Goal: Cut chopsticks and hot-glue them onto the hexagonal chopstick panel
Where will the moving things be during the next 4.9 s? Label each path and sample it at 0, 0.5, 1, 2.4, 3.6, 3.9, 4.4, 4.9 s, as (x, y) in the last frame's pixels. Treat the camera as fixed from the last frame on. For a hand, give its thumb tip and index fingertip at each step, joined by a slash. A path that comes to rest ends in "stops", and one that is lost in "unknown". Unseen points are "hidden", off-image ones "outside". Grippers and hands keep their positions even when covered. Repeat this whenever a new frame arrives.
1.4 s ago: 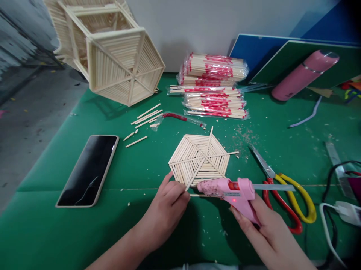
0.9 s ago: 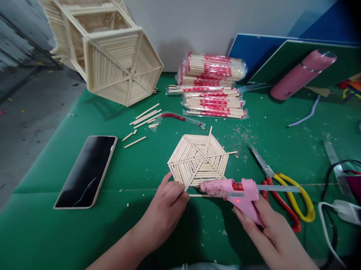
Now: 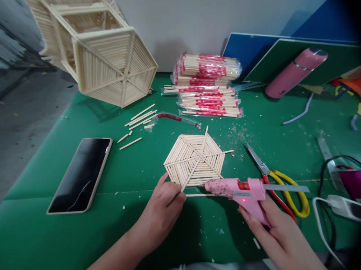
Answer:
pink hot glue gun: (243, 193) (242, 192) (249, 193) (268, 195) (278, 197) (279, 198) (287, 183) (282, 154)
right hand: (247, 217)/(238, 194) (246, 214)/(238, 192) (255, 218)/(245, 197) (271, 221)/(263, 200) (281, 222)/(273, 201) (281, 225)/(273, 208) (279, 202)/(276, 197) (288, 162)/(296, 156)

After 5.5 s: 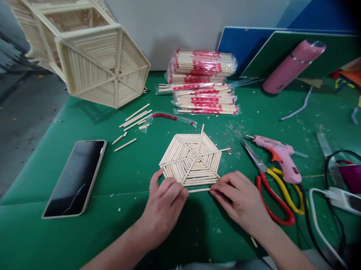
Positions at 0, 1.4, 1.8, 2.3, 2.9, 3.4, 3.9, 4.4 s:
left hand: (184, 194)/(187, 198) (180, 190)/(184, 192) (181, 189)/(184, 193) (181, 191)/(184, 193) (182, 192)/(187, 188) (182, 192)/(188, 189) (179, 194)/(186, 192) (179, 185)/(178, 183)
right hand: (216, 191)/(212, 191) (212, 188)/(209, 189) (226, 187)/(227, 177) (228, 186)/(224, 182) stops

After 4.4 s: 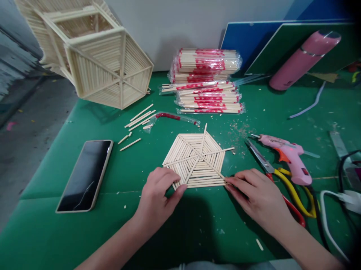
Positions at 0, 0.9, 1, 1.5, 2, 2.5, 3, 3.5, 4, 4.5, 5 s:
cut chopstick piece: (205, 185) hidden hidden hidden hidden (217, 183) (207, 184) stops
left hand: (182, 184)/(181, 182) (224, 186)/(222, 186) (225, 187)/(222, 187) (226, 187)/(224, 188) (224, 187)/(223, 189) (211, 188)/(212, 183) (188, 190)/(195, 184) (187, 190)/(194, 187) (186, 191)/(194, 188) (185, 190)/(192, 185) (183, 191)/(192, 186)
right hand: (231, 187)/(225, 181) (236, 187)/(229, 184) (236, 185)/(231, 186) (235, 185)/(231, 188) (236, 186)/(230, 187) (232, 186)/(229, 176) (231, 185)/(226, 180) stops

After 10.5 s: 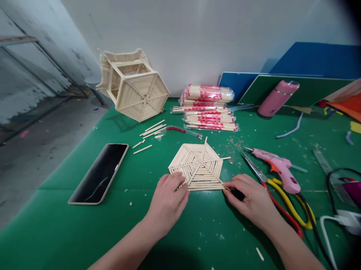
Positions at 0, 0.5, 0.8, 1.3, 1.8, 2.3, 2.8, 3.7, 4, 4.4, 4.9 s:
cut chopstick piece: (205, 189) (203, 189) (197, 192) stops
hexagonal chopstick panel: (197, 165) (196, 165) (190, 166) stops
left hand: (187, 190)/(190, 188) (183, 188)/(189, 186) (175, 191)/(181, 190) (174, 189)/(179, 190) (174, 190)/(181, 188) (174, 189)/(180, 189) (177, 191)/(180, 192) (176, 192)/(179, 191) (176, 191)/(179, 190) stops
right hand: (228, 189)/(224, 187) (225, 190)/(221, 190) (220, 193)/(216, 193) stops

